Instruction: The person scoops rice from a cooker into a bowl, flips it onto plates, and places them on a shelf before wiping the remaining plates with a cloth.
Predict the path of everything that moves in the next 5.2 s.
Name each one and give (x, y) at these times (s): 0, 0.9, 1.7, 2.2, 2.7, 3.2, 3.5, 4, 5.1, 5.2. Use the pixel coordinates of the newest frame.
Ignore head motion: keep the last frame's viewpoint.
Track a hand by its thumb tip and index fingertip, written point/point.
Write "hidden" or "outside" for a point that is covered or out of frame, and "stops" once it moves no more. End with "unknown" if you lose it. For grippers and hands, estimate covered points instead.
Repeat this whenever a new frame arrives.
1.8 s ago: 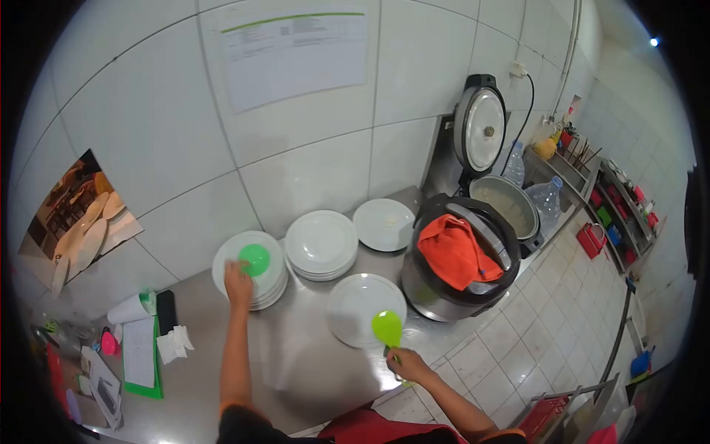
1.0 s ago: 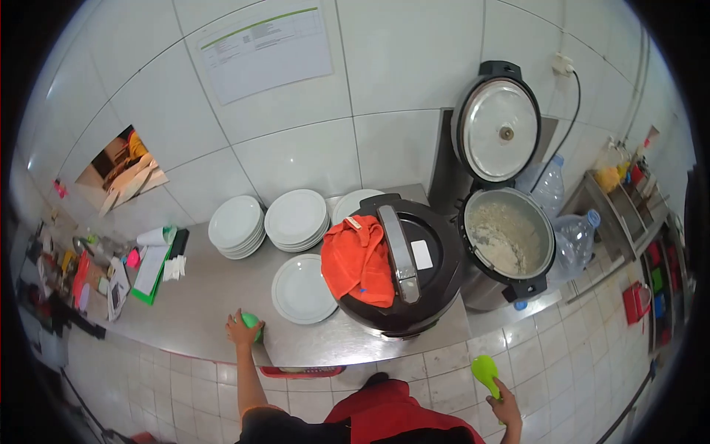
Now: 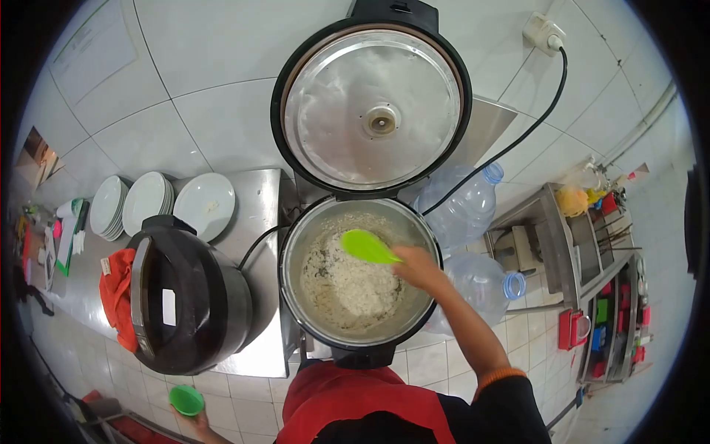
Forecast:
small green plastic bowl: (186, 401) outside (287, 432) (257, 401) (330, 288) (347, 307) (346, 314) (350, 316) (341, 311) (342, 318)
lime green rice paddle: (377, 251) (334, 285) (336, 281) (351, 266) (367, 240) (335, 235) (330, 240) (330, 244) (356, 232) (332, 274)
portion of white rice: hidden hidden hidden (332, 274) (329, 271) (351, 294) (352, 304) (355, 306) (342, 310) (342, 317)
left hand: (168, 400)/(175, 387) (269, 440)/(279, 433) (269, 424)/(279, 423) (231, 402)/(249, 377) (293, 273)/(323, 258) (309, 286)/(341, 275) (309, 294)/(341, 283) (312, 299)/(345, 284) (308, 300)/(334, 284) (309, 300)/(332, 282)
right hand: (396, 265)/(394, 255) (346, 277)/(347, 277) (342, 283)/(342, 278) (356, 264)/(354, 263) (391, 251)/(390, 237) (349, 279)/(346, 250) (349, 282)/(347, 264) (353, 286)/(356, 267) (369, 286)/(375, 271) (362, 307)/(368, 290)

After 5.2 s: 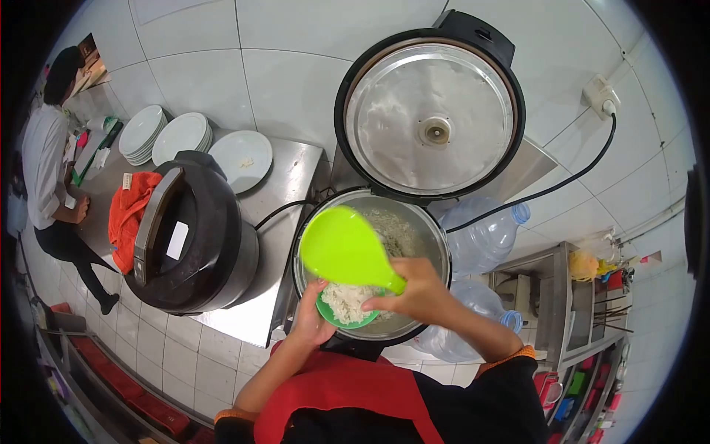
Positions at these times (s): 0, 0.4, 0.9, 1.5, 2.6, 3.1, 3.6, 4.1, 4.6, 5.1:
small green plastic bowl: (348, 302) (344, 300) (335, 286) (257, 331) (300, 301) (365, 255) (354, 268) (361, 285) (346, 271) (325, 262)
lime green rice paddle: (355, 255) (337, 271) (308, 276) (370, 253) (393, 235) (409, 227) (364, 269) (393, 231) (369, 260) (371, 237)
portion of white rice: (348, 301) (346, 304) (335, 301) (258, 328) (299, 299) (366, 248) (364, 266) (361, 284) (342, 273) (325, 261)
left hand: (322, 275)/(348, 265) (315, 272)/(341, 262) (296, 269)/(327, 260) (240, 327)/(255, 299) (265, 279)/(296, 273) (339, 229)/(370, 227) (329, 240)/(356, 237) (341, 249)/(368, 254) (318, 243)/(349, 240) (291, 236)/(324, 225)
right hand: (374, 295)/(383, 280) (359, 300)/(367, 284) (344, 297)/(347, 275) (376, 253)/(381, 250) (400, 239)/(392, 236) (426, 257)/(424, 228) (374, 287)/(375, 266) (398, 258)/(396, 240) (385, 283)/(382, 265) (386, 235)/(384, 220)

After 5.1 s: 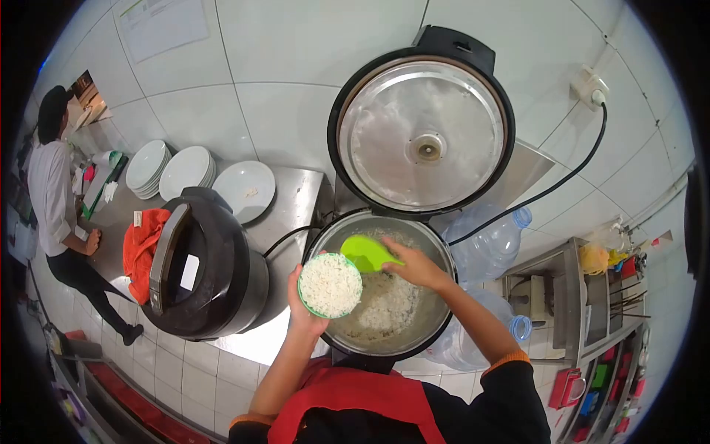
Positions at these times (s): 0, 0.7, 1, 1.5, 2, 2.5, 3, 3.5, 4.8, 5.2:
small green plastic bowl: (330, 285) (275, 311) (303, 306) (377, 285) (392, 322) (401, 339) (363, 398) (127, 398) (85, 150) (88, 163)
lime green rice paddle: (375, 256) (352, 292) (379, 253) (422, 298) (439, 297) (433, 284) (371, 394) (127, 422) (86, 203) (100, 210)
portion of white rice: (330, 284) (275, 317) (303, 309) (363, 269) (369, 293) (373, 304) (381, 327) (183, 358) hidden (148, 164)
left hand: (296, 263)/(327, 250) (237, 304)/(267, 288) (269, 290)/(305, 282) (342, 251)/(378, 247) (351, 278)/(386, 275) (351, 298)/(379, 287) (344, 330)/(382, 335) (144, 366)/(157, 359) (112, 158)/(118, 149) (98, 174)/(106, 165)
right hand: (389, 254)/(386, 240) (363, 295)/(361, 289) (392, 259)/(385, 252) (422, 296)/(417, 273) (429, 292)/(423, 274) (415, 286)/(414, 269) (413, 330)/(409, 310) (195, 402)/(188, 381) (122, 240)/(128, 235) (136, 256)/(142, 252)

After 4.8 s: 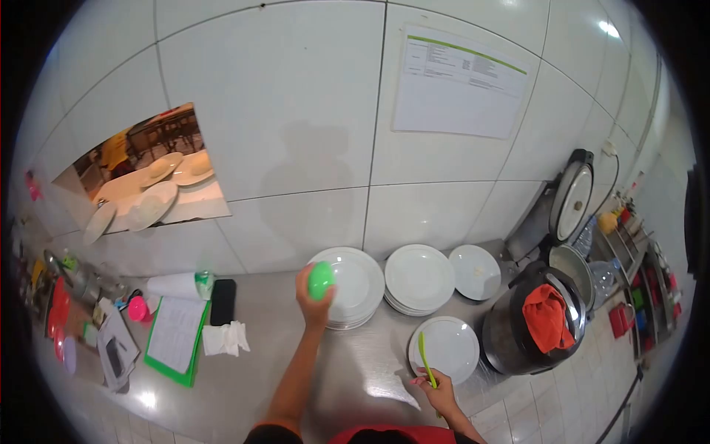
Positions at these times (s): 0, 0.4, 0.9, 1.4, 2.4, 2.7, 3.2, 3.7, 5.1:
small green plastic bowl: (321, 281) (250, 312) (314, 371) (277, 315) (318, 389) stops
lime green rice paddle: (426, 360) (451, 360) (404, 370) (374, 381) (367, 393) stops
orange cloth: (547, 317) (547, 317) (547, 317) (547, 317) (546, 313) (578, 306) (349, 344) (372, 374) (430, 382)
white plate: (346, 284) (346, 284) (346, 284) (346, 284) (346, 284) (342, 284) (330, 307) (338, 333) (312, 391)
portion of white rice: hidden (344, 281) (344, 281) (344, 281) (344, 281) (343, 281) (332, 303) (340, 332) (311, 386)
left hand: (325, 285)/(316, 268) (230, 317)/(241, 299) (295, 363)/(308, 358) (270, 320)/(266, 305) (301, 288)/(296, 281) (313, 279)/(302, 271) (300, 311)/(298, 303) (291, 343)/(293, 332) (269, 401)/(272, 388)
right hand: (418, 379)/(416, 369) (441, 379)/(442, 372) (413, 383)/(417, 367) (386, 397)/(386, 382) (545, 296)/(562, 289) (584, 297)/(593, 294) (358, 349)/(354, 337) (382, 378)/(359, 368) (417, 385)/(399, 372)

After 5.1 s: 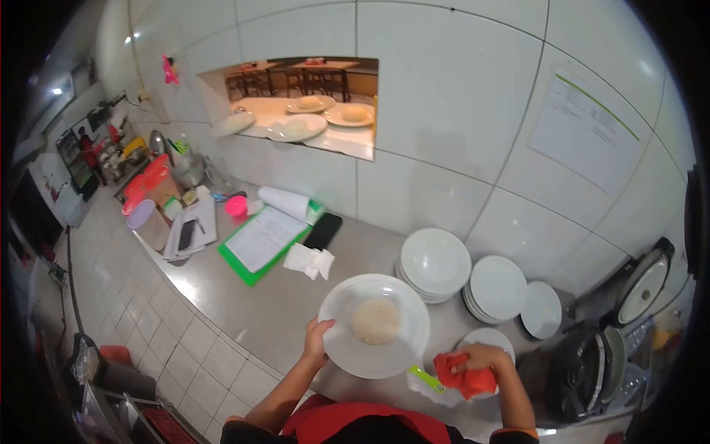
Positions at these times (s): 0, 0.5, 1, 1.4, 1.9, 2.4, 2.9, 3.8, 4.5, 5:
orange cloth: (465, 374) (400, 358) (381, 321) (384, 313) (387, 302) (369, 315) (387, 364) (436, 279) (453, 257) (411, 305)
white plate: (374, 325) (242, 168) (271, 101) (271, 102) (271, 104) (271, 103) stops
portion of white rice: (376, 321) (239, 162) (270, 98) stops
left hand: (331, 317)/(338, 309) (221, 181)/(223, 176) (262, 104)/(257, 107) unknown
right hand: (454, 369)/(445, 353) (391, 355)/(398, 342) (364, 326)/(380, 324) unknown

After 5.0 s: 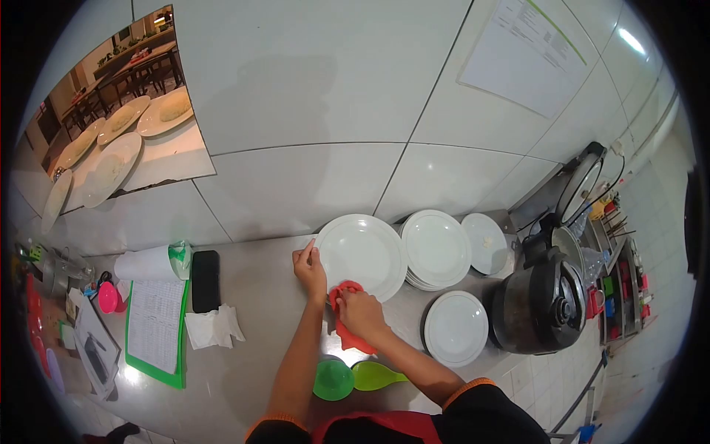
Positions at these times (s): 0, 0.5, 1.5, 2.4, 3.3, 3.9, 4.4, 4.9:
small green plastic bowl: (333, 379) (333, 379) (330, 381) (509, 399) (567, 317) (564, 321) (570, 318) (571, 315)
lime green rice paddle: (383, 376) (383, 376) (383, 376) (520, 396) (592, 269) (544, 269) (541, 279) (543, 260)
orange cloth: (352, 319) (378, 316) (332, 331) stops
left hand: (313, 247)/(312, 237) (315, 247)/(313, 237) (318, 370)/(313, 359) (508, 389)/(513, 381) (569, 307)/(567, 309) (561, 320)/(558, 307) (568, 317)/(561, 303) (573, 315)/(561, 302)
right hand: (344, 295)/(348, 294) (369, 314)/(361, 309) (399, 362)/(396, 350) (504, 407)/(505, 401) (587, 284)/(583, 277) (543, 273)/(534, 269) (540, 282)/(533, 282) (539, 259)/(536, 260)

